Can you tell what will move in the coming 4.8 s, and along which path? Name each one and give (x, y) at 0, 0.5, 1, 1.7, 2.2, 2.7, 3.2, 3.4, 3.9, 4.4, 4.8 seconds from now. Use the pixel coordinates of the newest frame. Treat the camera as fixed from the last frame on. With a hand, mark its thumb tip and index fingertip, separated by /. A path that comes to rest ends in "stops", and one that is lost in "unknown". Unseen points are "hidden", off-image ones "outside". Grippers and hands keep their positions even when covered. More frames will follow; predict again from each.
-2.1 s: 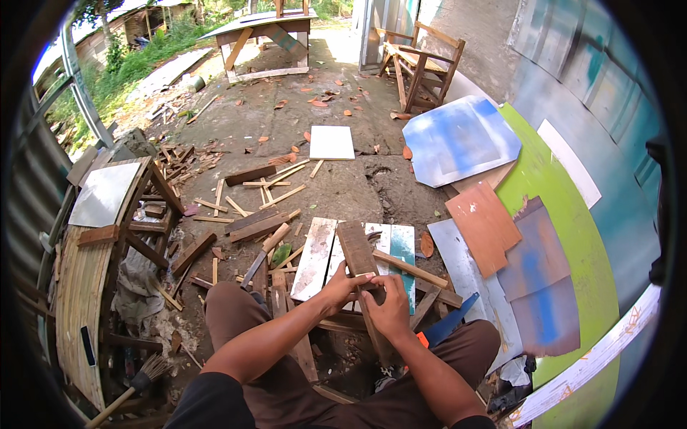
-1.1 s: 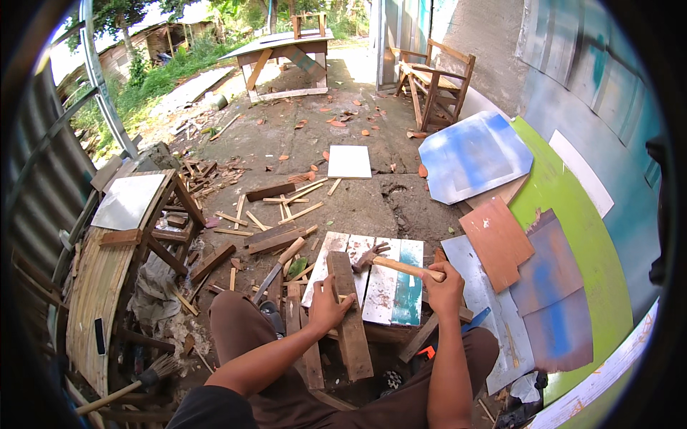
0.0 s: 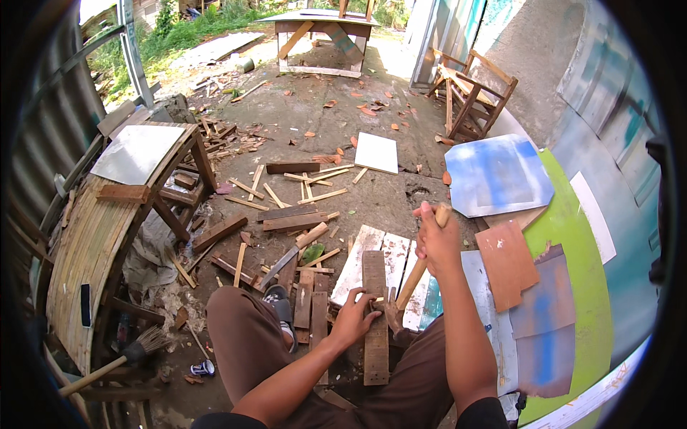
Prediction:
dark wooden plank with a nail: (376, 319) (376, 318) (379, 320) (378, 319) (376, 319) (378, 319) (382, 319) (382, 321) (382, 325) (385, 329) (388, 332)
claw hammer with wooden handle: (414, 277) (394, 262) (400, 262) (401, 265) (403, 266) (403, 261) (398, 258) (402, 261) (403, 266) (405, 272) (411, 283)
small pale wood block: (376, 300) hidden hidden hidden (375, 302) hidden hidden hidden (390, 318) stops
left hand: (378, 313)/(373, 298) (378, 310)/(371, 297) (381, 311)/(374, 299) (381, 311)/(368, 297) (375, 325)/(358, 303) (384, 314)/(377, 298) (387, 314)/(378, 298) (388, 314)/(379, 299) (372, 338)/(361, 341) (383, 353)/(371, 361) (385, 360)/(372, 366)
right hand: (423, 204)/(416, 216) (389, 197)/(388, 209) (401, 195)/(400, 208) (409, 194)/(410, 208) (411, 198)/(412, 212) (413, 197)/(415, 212) (408, 191)/(410, 203) (422, 193)/(422, 205) (426, 200)/(427, 216) (427, 207)/(428, 220) (438, 220)/(437, 231)

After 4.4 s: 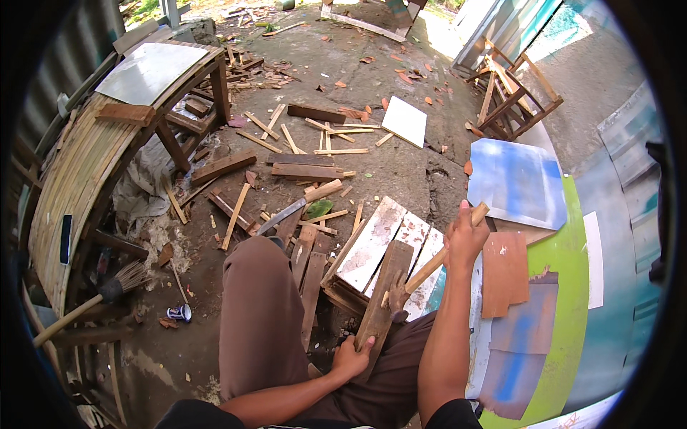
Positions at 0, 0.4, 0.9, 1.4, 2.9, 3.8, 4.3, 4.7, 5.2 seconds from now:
claw hammer with wooden handle: (430, 266) (434, 280) (435, 280) (435, 281) (449, 327) (436, 338) (434, 335) (436, 339) (467, 273)
small pale wood block: (385, 299) (385, 299) (385, 299) (385, 299) (385, 299) (385, 299) (385, 299) (399, 299) (402, 284)
left hand: (374, 337)/(358, 341) (374, 344)/(357, 346) (377, 334)/(368, 338) (377, 335)/(367, 345) (375, 315)/(368, 309) (374, 298)/(373, 304) (350, 298)/(347, 294) (395, 310)/(402, 294) (404, 289)/(412, 272)
right hand: (466, 200)/(462, 214) (475, 217)/(469, 228) (488, 218)/(471, 214) (479, 213)/(473, 209) (515, 332)/(517, 325) (497, 323)/(499, 317) (497, 320)/(499, 314) (499, 325)/(504, 319) (517, 223)/(513, 210)

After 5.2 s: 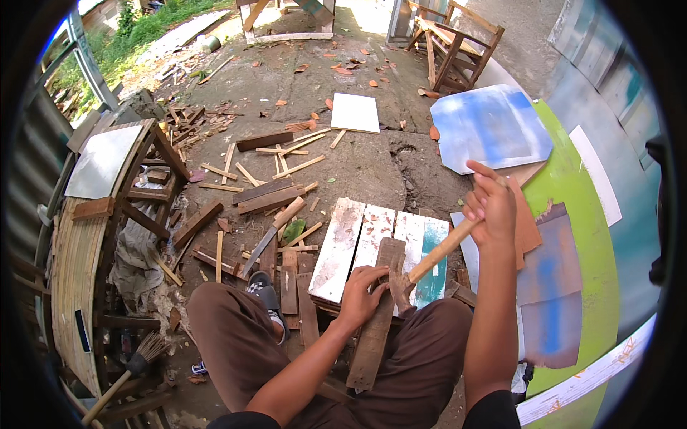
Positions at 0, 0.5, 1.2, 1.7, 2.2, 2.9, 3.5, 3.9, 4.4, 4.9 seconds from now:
dark wooden plank with a nail: (377, 315) (379, 315) (385, 314) (386, 314) stops
claw hammer with wooden handle: (438, 252) (422, 223) (418, 220) (420, 217) (427, 225) (425, 216) stops
small pale wood block: (383, 281) (386, 271) hidden hidden hidden hidden hidden hidden hidden (383, 254)
left hand: (386, 286)/(388, 267) (391, 284)/(386, 264) (394, 276)/(386, 260) (393, 273)/(384, 259) (395, 273)/(386, 256) (397, 272)/(388, 255) (398, 271)/(388, 253) stops
right hand: (478, 175)/(468, 164) (434, 154)/(425, 149) (429, 147)/(420, 142) (430, 144)/(423, 139) (451, 153)/(443, 146) (435, 144)/(429, 141) (444, 149)/(435, 145) (433, 147)/(427, 145) (440, 143)/(435, 139) (434, 141)/(425, 138)

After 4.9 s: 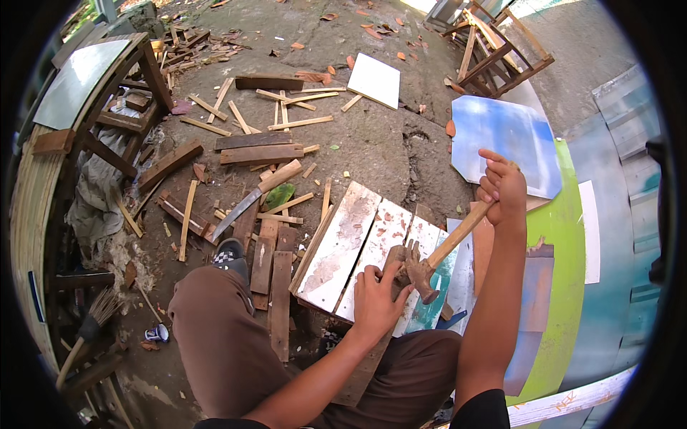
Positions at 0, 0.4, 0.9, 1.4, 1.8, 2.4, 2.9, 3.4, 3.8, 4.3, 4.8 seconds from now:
dark wooden plank with a nail: (380, 329) (378, 328) (377, 329) (375, 329) (375, 329) (374, 330) (365, 331) (366, 340) (373, 334) (371, 334) (364, 329)
claw hammer with wooden handle: (454, 238) (462, 246) (443, 240) (448, 243) (449, 245) (450, 246) (447, 265) (451, 292) (451, 341) (460, 325) (462, 329)
small pale wood block: (401, 276) (406, 278) (395, 286) (393, 291) (392, 286) (393, 286) (397, 297) stops
left hand: (406, 287)/(398, 263) (406, 292)/(399, 268) (404, 292)/(388, 277) (400, 297)/(393, 278) (398, 296)/(390, 278) (399, 298)/(388, 287) (351, 359)/(342, 361) (354, 369)/(338, 374) (364, 358)/(354, 367) (360, 357)/(352, 363) (362, 358)/(338, 337)
right hand: (489, 160)/(479, 151) (492, 164)/(480, 157) (458, 152)/(448, 146) (486, 161)/(481, 151) (493, 164)/(490, 156) (496, 169)/(494, 160) (491, 191)/(491, 182) (501, 222)/(503, 219) (522, 300)/(527, 297) (525, 318)/(530, 314) (521, 330)/(521, 323)

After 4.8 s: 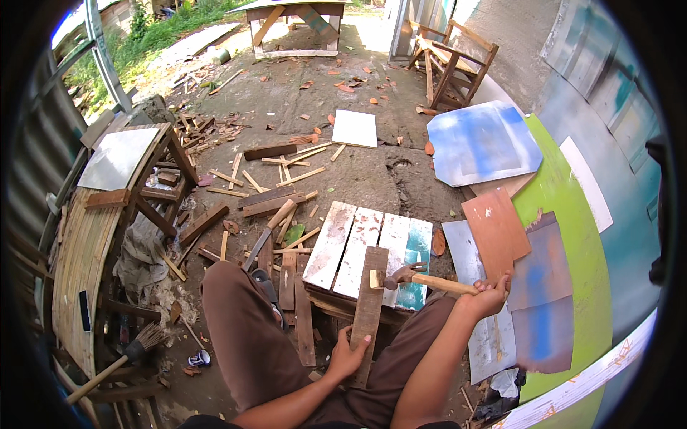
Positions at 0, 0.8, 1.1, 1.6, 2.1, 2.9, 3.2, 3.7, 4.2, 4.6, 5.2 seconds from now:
dark wooden plank with a nail: (368, 313) (334, 269) (333, 245) (327, 231) (245, 231) (270, 269) (266, 270) (280, 271) (278, 271) (284, 272) (290, 276)
claw hammer with wooden handle: (438, 282) (462, 283) (453, 271) (424, 255) (429, 268) stops
brown wooden plank with notched end: hidden hidden hidden hidden (454, 340) (454, 340) (454, 340) (454, 340) (455, 340) (441, 332) (431, 344)
left hand: (369, 337)/(350, 327) (319, 256)/(354, 276) (316, 234)/(356, 250) (306, 225)/(347, 232) (225, 221)/(268, 213) (257, 265)/(285, 271) (254, 263)/(284, 270) (267, 266)/(292, 274) (266, 268)/(292, 274) (269, 268)/(295, 274) (273, 264)/(305, 273)
right hand: (509, 277)/(507, 271) (519, 285)/(505, 274) (514, 282)/(500, 268) (474, 262)/(462, 265) (486, 317)/(482, 315) (396, 326)/(405, 323) (396, 332)/(400, 325) (400, 322)/(398, 322) (435, 344)/(450, 346) (422, 346)/(436, 351) (420, 339)/(418, 341)

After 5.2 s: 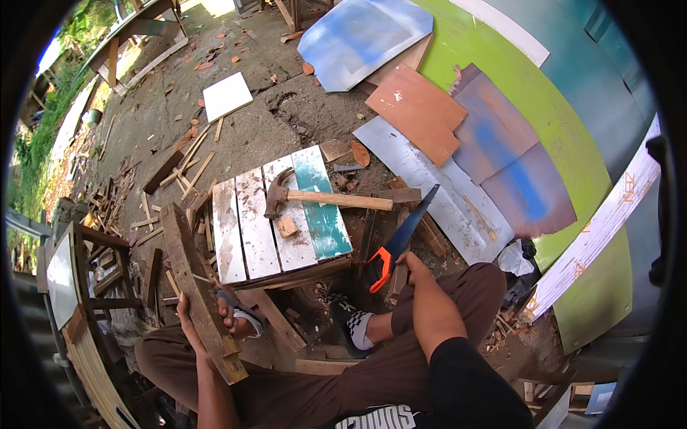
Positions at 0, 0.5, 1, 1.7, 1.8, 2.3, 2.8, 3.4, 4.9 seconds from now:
dark wooden plank with a nail: (199, 295) (204, 288) (186, 285) (152, 291) (156, 291) (208, 273) (210, 269) (237, 237) (217, 272)
brown wooden plank with notched end: (401, 268) (408, 262) (382, 283) (226, 324) (217, 333) (159, 311) (153, 292) (169, 361) (154, 325)
blue handsaw with orange handle: (399, 241) (375, 248) (375, 248) (375, 248) (375, 248) (375, 248) (375, 248) (375, 248) hidden
left hand: (177, 295)/(212, 282) (182, 285)/(219, 275) (151, 279)/(188, 264) (144, 292)/(160, 274) (151, 293)/(166, 277) (198, 278)/(210, 254) (196, 269)/(226, 247) (227, 265)/(262, 253) (229, 280)/(232, 248)
right hand: (397, 260)/(396, 262) (410, 240)/(409, 246) (379, 295)/(423, 278) (298, 312)/(313, 271) (294, 313)/(302, 270) (227, 275)/(236, 235) (256, 275)/(262, 215) (279, 226)/(216, 239) (230, 276)/(230, 218)

